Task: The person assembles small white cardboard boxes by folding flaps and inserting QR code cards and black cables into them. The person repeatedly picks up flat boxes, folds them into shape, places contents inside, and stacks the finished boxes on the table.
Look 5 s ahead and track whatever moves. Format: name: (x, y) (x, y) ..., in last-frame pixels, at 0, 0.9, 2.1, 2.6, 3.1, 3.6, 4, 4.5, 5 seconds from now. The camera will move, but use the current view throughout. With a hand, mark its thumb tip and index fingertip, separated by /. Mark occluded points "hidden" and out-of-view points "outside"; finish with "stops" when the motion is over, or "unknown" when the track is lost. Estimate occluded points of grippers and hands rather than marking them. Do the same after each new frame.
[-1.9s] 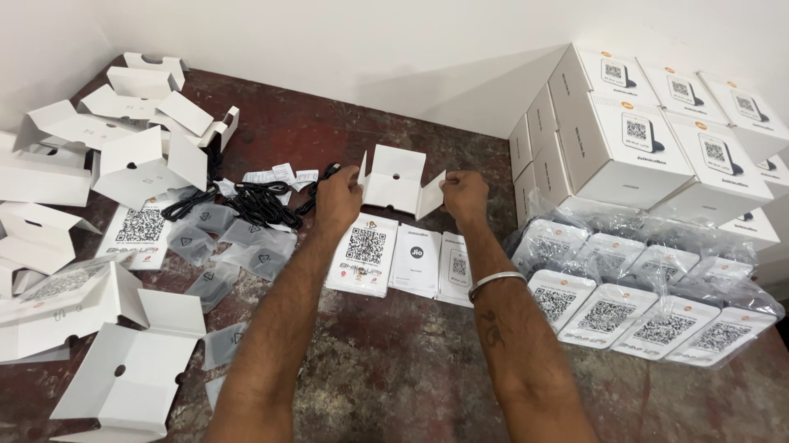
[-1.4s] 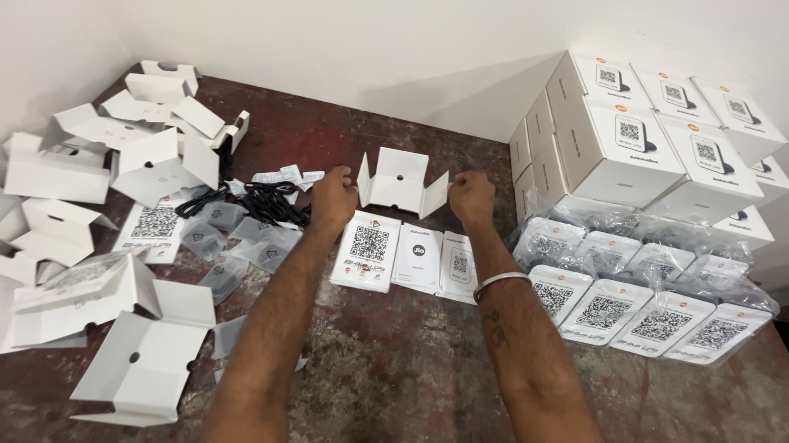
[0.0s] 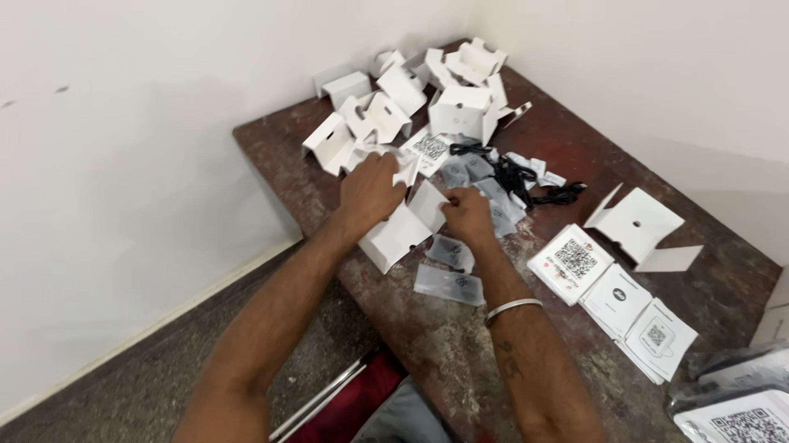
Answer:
white cardboard box insert: (402, 230) (508, 216) (632, 233) stops
left hand: (400, 186)/(392, 170) (470, 218)/(467, 192) (608, 208)/(606, 203) (606, 211)/(603, 200) (608, 207)/(605, 198) (607, 209)/(603, 205) (601, 208)/(602, 203) (601, 211)/(599, 205) (605, 209)/(599, 197)
right hand: (441, 206)/(442, 196) (556, 245)/(558, 239) (684, 257)/(679, 262) (672, 263)/(678, 267) (679, 266)/(688, 265) (678, 266)/(687, 264) (679, 266)/(685, 263) (682, 269)/(684, 264) (687, 269)/(694, 271)

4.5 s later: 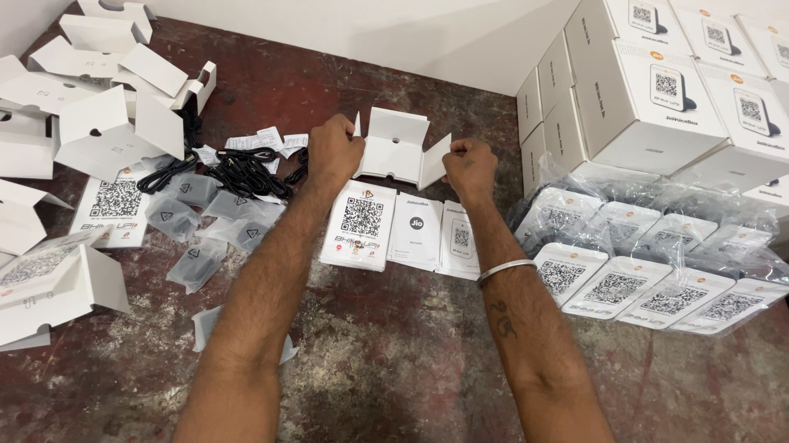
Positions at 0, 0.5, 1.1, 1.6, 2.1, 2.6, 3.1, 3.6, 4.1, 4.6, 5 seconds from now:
white cardboard box insert: (396, 145) (396, 147) (376, 159) stops
white cardboard box insert: (52, 295) (52, 295) (52, 295) (52, 295) (52, 295) (30, 283) (86, 282) (112, 265) (180, 218) (205, 234) (155, 206)
large QR code card: (34, 265) (34, 265) (34, 265) (34, 265) (34, 265) (28, 249) (62, 230) (92, 251) stops
left hand: (356, 140)/(351, 135) (356, 138)/(344, 126) (278, 175)/(265, 156) (24, 231)/(6, 214) outside outside outside outside (99, 253)/(91, 222) (176, 241)/(162, 230) (92, 227)/(107, 216)
right hand: (452, 157)/(451, 148) (456, 153)/(462, 150) (342, 167)/(345, 152) (169, 237)/(166, 212) (80, 312)/(56, 250) (82, 306)/(72, 253) (108, 252)/(111, 227) (145, 279)/(178, 182) (210, 228)/(215, 191) (205, 231)/(193, 197) (208, 248)/(256, 201)

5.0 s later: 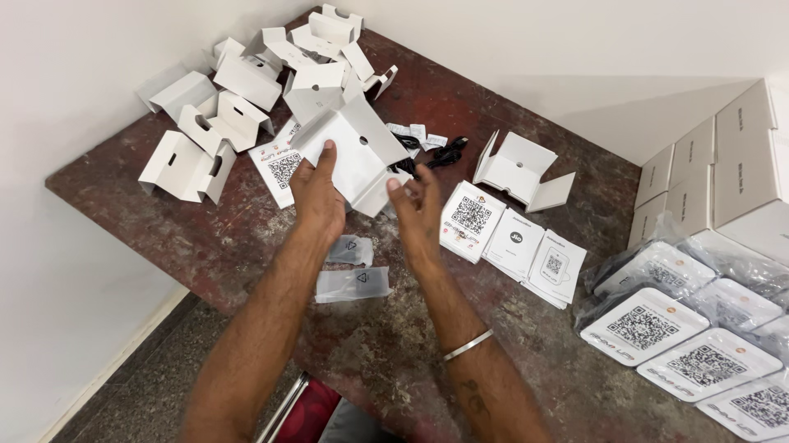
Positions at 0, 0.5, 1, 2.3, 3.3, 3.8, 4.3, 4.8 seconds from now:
white cardboard box insert: (351, 154) (394, 147) (440, 175) (564, 158) (539, 169) (530, 170) (524, 174) (522, 175)
left hand: (329, 147)/(333, 146) (357, 169)/(342, 165) (395, 195)/(373, 161) (525, 155)/(523, 139) (508, 162)/(511, 135) (500, 165)/(503, 140) (497, 168)/(501, 147) (495, 168)/(499, 148)
right hand: (394, 186)/(424, 171) (442, 195)/(450, 183) (485, 205)/(491, 191) (611, 195)/(620, 181) (584, 195)/(598, 182) (567, 195)/(581, 182) (560, 198)/(572, 186) (557, 201)/(572, 190)

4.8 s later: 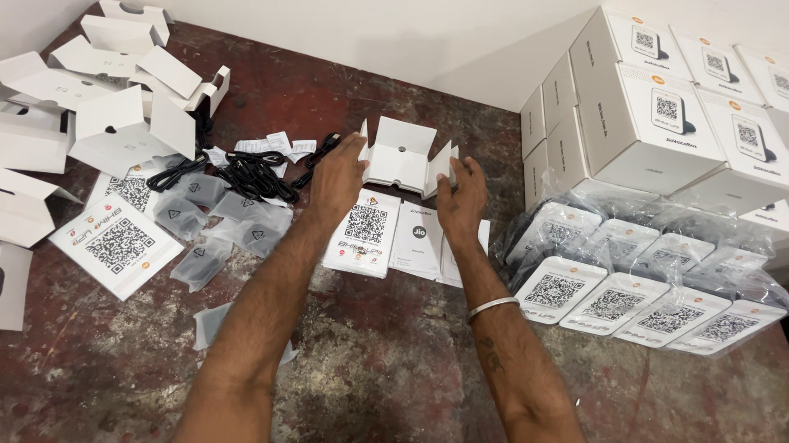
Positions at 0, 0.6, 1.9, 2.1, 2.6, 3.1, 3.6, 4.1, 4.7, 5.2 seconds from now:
white cardboard box insert: (402, 155) (401, 157) (386, 151) stops
white cardboard box insert: (125, 132) (125, 132) (125, 132) (125, 132) (125, 132) (115, 111) (91, 117) (102, 123) (138, 159) (220, 200)
left hand: (365, 162)/(363, 138) (364, 165)/(361, 140) (266, 213)/(251, 183) (231, 218)/(220, 189) (139, 193)/(115, 165) (141, 133)/(120, 125) (130, 133)/(111, 109) (104, 150)/(73, 127) (97, 213)/(83, 187) (165, 216)/(156, 189)
right hand: (442, 178)/(454, 161) (443, 174)/(453, 160) (377, 189)/(392, 161) (311, 193)/(317, 161) (177, 164)/(180, 122) (176, 141)/(174, 102) (174, 164)/(154, 129) (194, 161)/(192, 140) (195, 173)/(216, 144) (277, 203)/(273, 200)

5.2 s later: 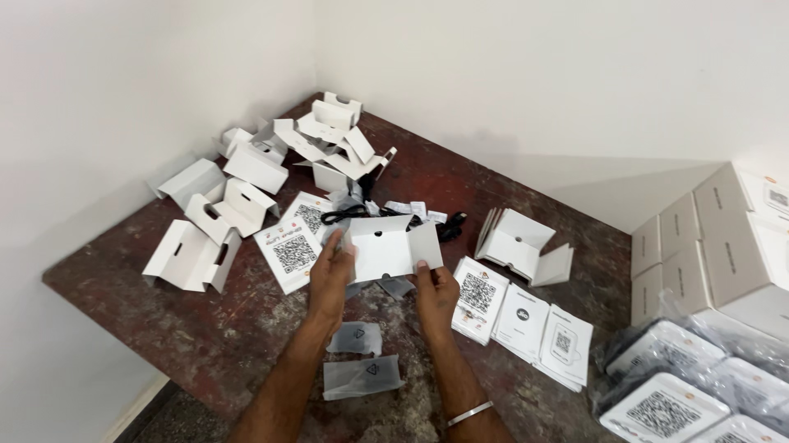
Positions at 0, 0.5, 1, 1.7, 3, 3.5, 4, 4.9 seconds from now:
white cardboard box insert: (383, 250) (424, 251) (469, 253) (517, 253) (540, 241) (532, 248) (525, 251) (524, 252)
left hand: (352, 251)/(342, 231) (368, 248)/(387, 246) (429, 253)/(422, 239) (471, 260)/(469, 231) (511, 243)/(512, 216) (505, 247)/(507, 223) (503, 250)/(506, 230) (499, 252)/(504, 234)
right hand: (423, 263)/(416, 260) (460, 277)/(453, 280) (499, 286)/(515, 271) (549, 291)/(561, 280) (572, 273)/(590, 256) (560, 277)/(575, 260) (555, 277)/(566, 262) (551, 280)/(561, 263)

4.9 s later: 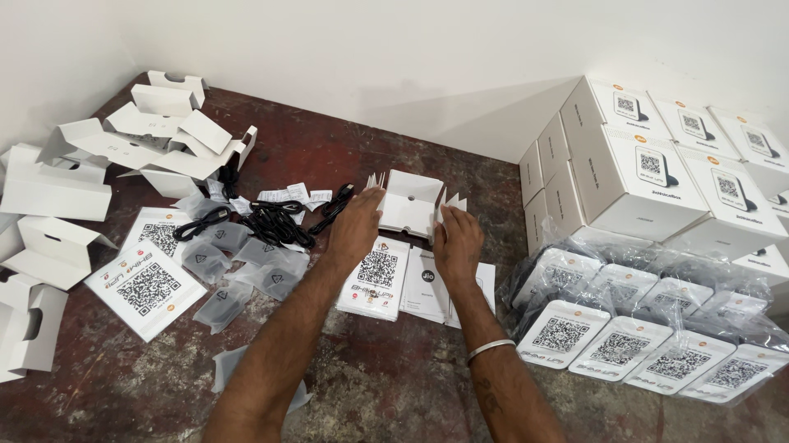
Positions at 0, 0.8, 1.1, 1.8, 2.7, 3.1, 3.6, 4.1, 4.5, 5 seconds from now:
white cardboard box insert: (108, 145) (108, 145) (108, 145) (108, 145) (108, 145) (153, 138) (155, 140) (149, 167) (165, 157) (219, 158)
left hand: (379, 213)/(381, 192) (361, 226)/(360, 197) (306, 227)/(300, 205) (206, 185)/(202, 186) (200, 154)/(209, 169) (214, 168)/(228, 176) (150, 150)/(159, 162) (125, 169)/(150, 167) (82, 184)/(149, 175) (51, 154)/(163, 162)
right hand: (438, 227)/(444, 208) (426, 220)/(436, 199) (366, 217)/(368, 208) (231, 213)/(233, 190) (222, 187)/(227, 170) (223, 156)/(212, 170) (217, 165)/(209, 156) (178, 179)/(179, 171) (234, 150)/(260, 134) (278, 150)/(277, 146)

